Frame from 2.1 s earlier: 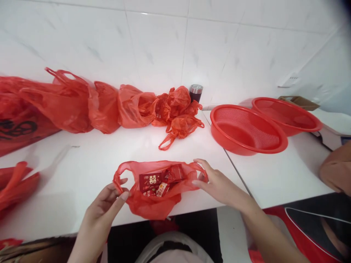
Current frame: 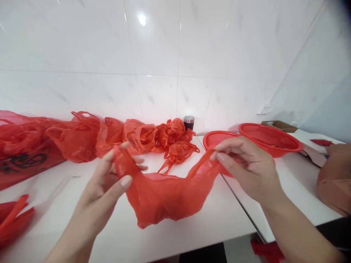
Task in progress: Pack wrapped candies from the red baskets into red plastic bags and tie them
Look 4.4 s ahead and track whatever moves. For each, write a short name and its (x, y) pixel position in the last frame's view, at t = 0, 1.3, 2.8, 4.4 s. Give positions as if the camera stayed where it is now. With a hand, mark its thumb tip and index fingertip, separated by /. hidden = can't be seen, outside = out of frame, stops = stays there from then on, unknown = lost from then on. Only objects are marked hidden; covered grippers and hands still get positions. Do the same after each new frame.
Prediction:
red plastic bag with candies: (167, 196) (165, 202) (160, 197) hidden
left hand: (132, 174)/(128, 146) (153, 175)/(161, 173) (137, 184)/(137, 192) outside
right hand: (218, 156)/(217, 152) (168, 170)/(169, 180) (181, 187)/(190, 186) (181, 183)/(185, 178)

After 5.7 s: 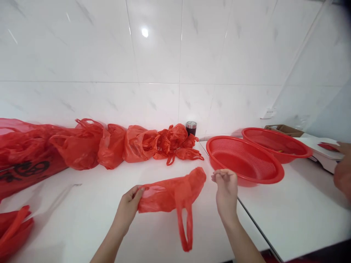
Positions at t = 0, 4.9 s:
thin red plastic bag: (175, 194) (200, 220)
left hand: (148, 186)/(150, 189) (169, 209)/(170, 186)
right hand: (218, 174)/(219, 174) (233, 189)/(228, 171)

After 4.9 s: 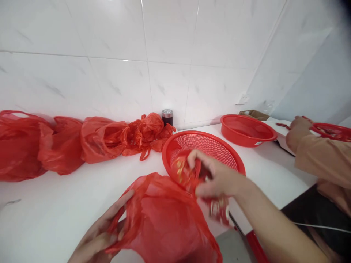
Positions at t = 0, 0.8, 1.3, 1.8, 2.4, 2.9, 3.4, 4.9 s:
thin red plastic bag: (167, 223) (139, 222) (133, 221) (84, 239) (67, 250) (72, 233) (119, 220) (135, 198)
handful of wrapped candies: (189, 174) (132, 212) (132, 212) hidden hidden hidden hidden hidden
left hand: (121, 227)/(131, 193) (90, 232)/(92, 202) (77, 222)/(84, 227) (7, 201)/(7, 199) (119, 188)/(125, 186) (108, 186)/(112, 199) (105, 186)/(120, 182) (119, 175)/(120, 176)
right hand: (194, 194)/(192, 170) (208, 176)/(206, 172) (136, 219)/(135, 201) (176, 170)/(166, 174) (85, 181)/(53, 178) (88, 221)/(85, 212) (120, 187)/(109, 179) (155, 191)/(158, 195)

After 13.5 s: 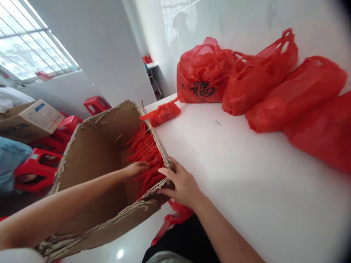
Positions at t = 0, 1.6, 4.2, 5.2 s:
small tied red bag: (163, 113) (127, 137) hidden hidden
left hand: (149, 164)/(149, 165) (114, 136)/(113, 137) unknown
right hand: (157, 193)/(158, 170) (148, 176)/(145, 153) unknown

